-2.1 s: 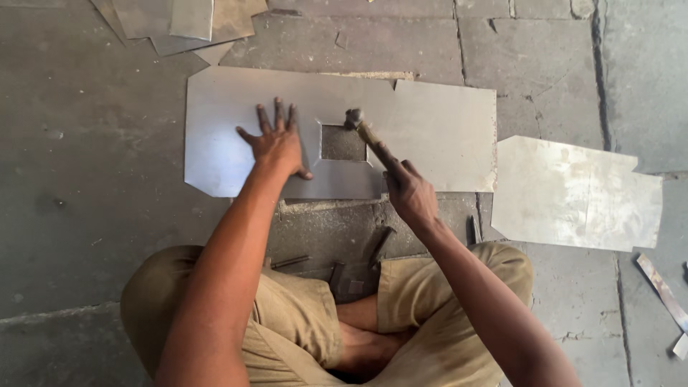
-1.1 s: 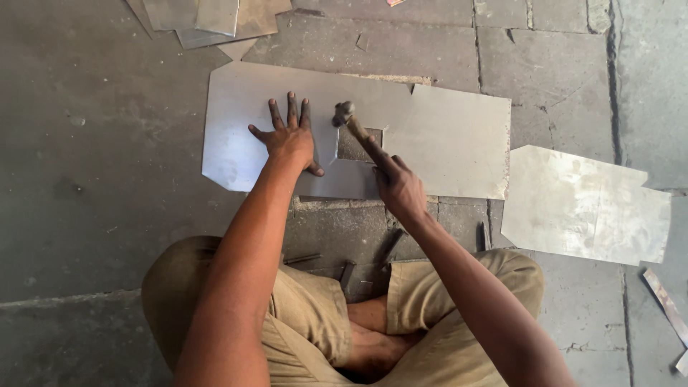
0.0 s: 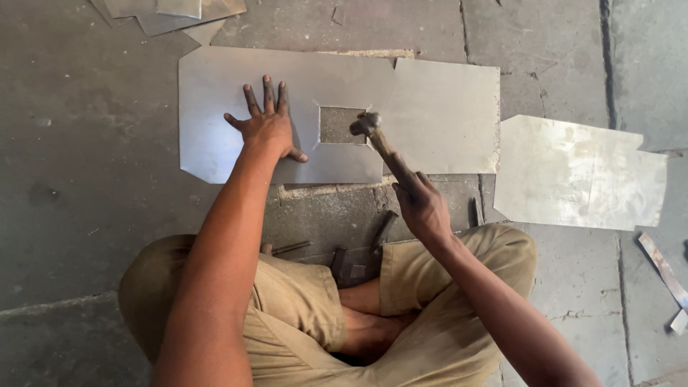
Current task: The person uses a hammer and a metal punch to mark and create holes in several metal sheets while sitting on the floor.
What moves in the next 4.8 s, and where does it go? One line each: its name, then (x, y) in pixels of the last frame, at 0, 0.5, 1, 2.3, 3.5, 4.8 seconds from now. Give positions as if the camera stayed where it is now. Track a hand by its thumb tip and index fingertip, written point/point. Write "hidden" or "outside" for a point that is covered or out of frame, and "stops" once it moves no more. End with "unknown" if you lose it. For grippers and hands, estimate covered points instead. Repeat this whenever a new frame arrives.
ball-peen hammer with wooden handle: (387, 153) (393, 144) (381, 145) (555, 94) (457, 100) (545, 85)
long metal sheet with square cutout: (340, 118) (340, 118) (340, 118) (397, 45) (420, 79) (420, 79)
short dark chisel: (384, 230) (384, 230) (384, 230) (384, 230) (384, 230) (307, 104)
left hand: (305, 163)/(280, 84) (296, 152)/(271, 72) (292, 141)/(277, 68) outside (316, 156)/(313, 157) (317, 115)/(307, 108)
right hand: (397, 187)/(397, 154) (400, 179)/(398, 145) (396, 168)/(389, 138) (508, 113)/(556, 101) (440, 133)/(448, 124) (464, 147)/(484, 112)

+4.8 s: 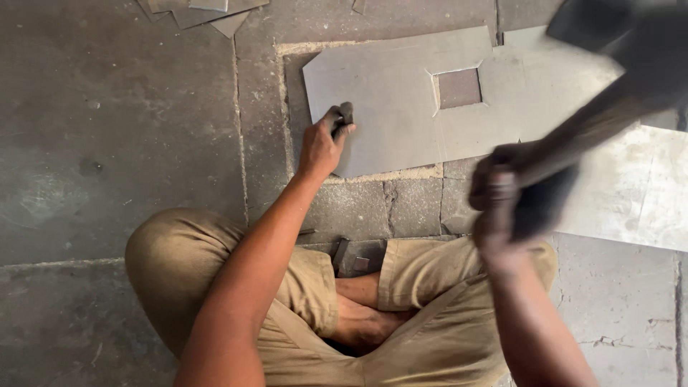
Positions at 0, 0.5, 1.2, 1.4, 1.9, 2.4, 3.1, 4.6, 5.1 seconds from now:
ball-peen hammer with wooden handle: (597, 118) (426, 134) outside (381, 72) (415, 6) (322, 57) (432, 117) (384, 258) (384, 258)
long metal sheet with square cutout: (464, 95) (464, 95) (464, 95) (464, 95) (464, 95) (464, 95) (464, 95) (464, 95) (448, 71)
short dark chisel: (344, 116) (323, 56) (328, 56) (331, 60) (291, 55) (295, 61) (294, 126) hidden hidden
left hand: (355, 123)/(345, 116) (339, 67)/(327, 55) (344, 73)/(332, 65) (344, 78)/(334, 70) (311, 71)/(299, 62) (311, 74)/(298, 59) (314, 124)/(308, 124) (314, 148)/(306, 148) (306, 102)/(308, 105)
right hand: (500, 177)/(525, 140) (423, 170)/(439, 138) (497, 77)/(536, 35) (394, 121)/(404, 79) (415, 81)/(448, 26) (353, 97)/(360, 76) (425, 183)/(456, 139) (336, 245)/(321, 227) (333, 269)/(327, 257)

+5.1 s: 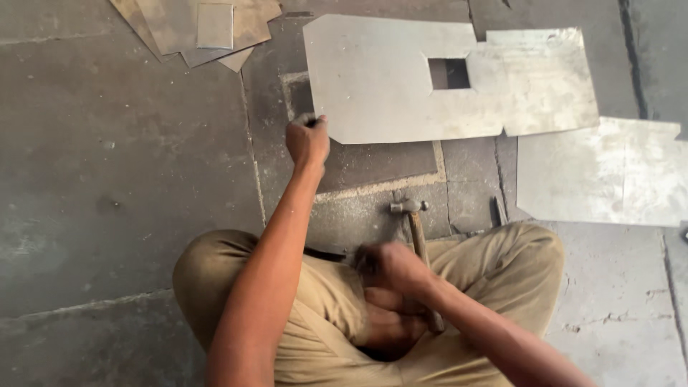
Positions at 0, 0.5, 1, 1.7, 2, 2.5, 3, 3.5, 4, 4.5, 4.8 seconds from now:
ball-peen hammer with wooden handle: (419, 245) (419, 245) (421, 248) (435, 240) (503, 210) (436, 163) (667, 182) outside (397, 231) stops
long metal sheet with square cutout: (451, 80) (445, 77) (433, 91) (442, 97) (442, 97) (442, 97) (442, 97) (442, 97) (442, 97) (440, 92) (372, 89)
short dark chisel: hidden hidden hidden (333, 247) (349, 224) stops
long thin metal punch: hidden hidden hidden hidden hidden (345, 133) (346, 133) (348, 141) (311, 113) (358, 150) (261, 115)
left hand: (324, 118)/(325, 121) (320, 110)/(321, 110) (301, 140)/(299, 146) (312, 245)/(311, 246) (330, 213)/(328, 198) (346, 142)/(341, 140) (349, 146)/(347, 143) (348, 150)/(345, 142) (329, 130)/(323, 130) (372, 138)/(372, 140) (278, 114)/(267, 123)
right hand: (366, 269)/(358, 259) (340, 161)/(340, 153) (409, 209)/(412, 191) (410, 220)/(422, 197) (468, 206)/(491, 174) (426, 194)/(433, 192) (582, 165)/(582, 158) (590, 146)/(574, 143) (396, 259)/(403, 253) (389, 245)/(398, 250) (388, 244)/(399, 245)

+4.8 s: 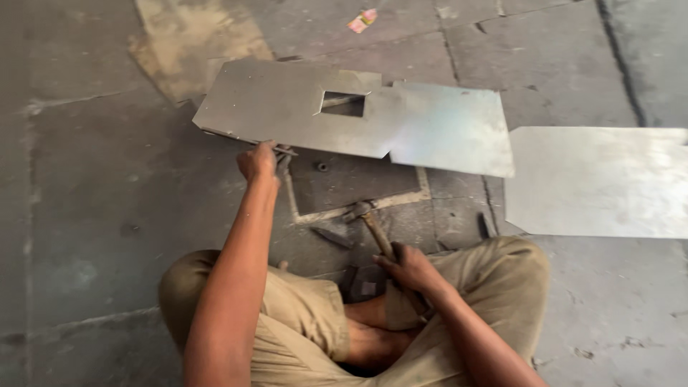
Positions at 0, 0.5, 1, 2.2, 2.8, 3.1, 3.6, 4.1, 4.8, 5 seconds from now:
ball-peen hammer with wooden handle: (382, 242) (384, 242) (395, 200) (387, 194) (397, 256) (397, 256) (397, 256) (386, 244) (372, 149) (531, 145)
long metal sheet with square cutout: (349, 113) (320, 121) (318, 121) (318, 121) (314, 117) (304, 110) (269, 119) (258, 125) stops
long thin metal punch: (253, 143) (225, 154) (310, 147) (330, 154) (283, 157) (285, 156) (260, 168) (321, 143) (333, 144) (348, 163)
left hand: (272, 142)/(264, 150) (247, 153)/(244, 163) (322, 151)/(321, 152) (335, 159)/(329, 155) (300, 160)/(300, 171) (296, 150)/(301, 162) (278, 163)/(282, 173) (331, 148)/(330, 150) (335, 153)/(333, 147) (346, 172)/(344, 164)
right hand: (376, 258)/(391, 260) (379, 261)/(393, 262) (398, 230)/(411, 228) (393, 219)/(403, 215) (442, 174)/(434, 181) (445, 160)/(437, 165) (417, 151)/(414, 159) (379, 259)/(389, 256) (391, 173)/(405, 165) (474, 139)/(478, 154)

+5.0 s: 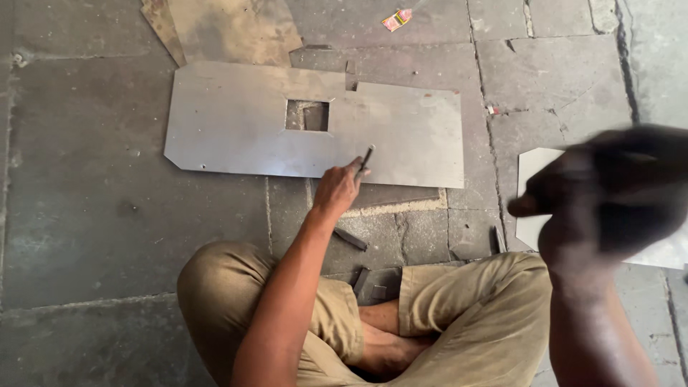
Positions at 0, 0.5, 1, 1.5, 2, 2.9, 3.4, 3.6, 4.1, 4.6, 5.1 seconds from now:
ball-peen hammer with wooden handle: (613, 177) (402, 237) (399, 263) (399, 263) (395, 253) (598, 112) (400, 254) (401, 273) (401, 273) (401, 273) (626, 176)
long metal sheet with square cutout: (314, 124) (314, 124) (318, 121) (295, 116) (292, 118) (292, 118) (292, 118) (292, 118) (276, 114) stops
long thin metal punch: (364, 162) (353, 142) (315, 120) (325, 126) (347, 149) (366, 159) (338, 129) (290, 107) (296, 107) (347, 148) (357, 145)
left hand: (362, 171)/(359, 163) (363, 153)/(360, 153) (343, 130)/(339, 138) (346, 135)/(342, 143) (357, 160)/(355, 159) (363, 169)/(361, 164) (351, 138)/(353, 142) (317, 110)/(323, 111) (325, 110)/(328, 112) (360, 155)/(356, 159) (363, 160)/(360, 159)
right hand: (560, 165)/(554, 178) (394, 260)/(399, 259) (440, 174)/(430, 179) (415, 184)/(408, 189) (388, 254)/(396, 256) (525, 176)/(536, 167) (401, 269)/(407, 274) (436, 201)/(420, 204) (424, 177)/(416, 178) (404, 206)/(400, 214) (539, 218)/(567, 218)

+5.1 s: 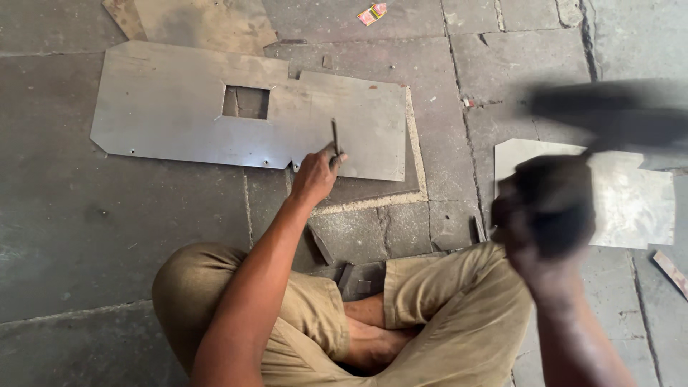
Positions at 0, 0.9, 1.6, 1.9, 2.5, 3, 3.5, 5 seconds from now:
ball-peen hammer with wooden handle: (586, 156) (415, 217) (429, 193) (629, 190) (512, 146) (390, 269) (390, 269) (629, 167)
long metal sheet with square cutout: (252, 111) (248, 108) (250, 109) (250, 109) (250, 109) (250, 109) (288, 96) (355, 51)
long thin metal punch: (335, 140) (280, 167) (337, 147) (342, 149) (346, 159) (267, 88) (190, 77) (332, 149)
left hand: (342, 155)/(339, 154) (302, 170)/(305, 172) (345, 154)/(341, 155) (344, 163)/(343, 159) (351, 167)/(346, 160) (305, 94)/(312, 98) (227, 58)/(239, 57) (338, 163)/(335, 160)
right hand: (509, 200)/(535, 199) (398, 234)/(405, 234) (415, 215)/(427, 201) (537, 179)/(543, 180) (456, 180)/(454, 184) (417, 174)/(417, 178) (449, 105)/(439, 105) (555, 212)/(563, 203)

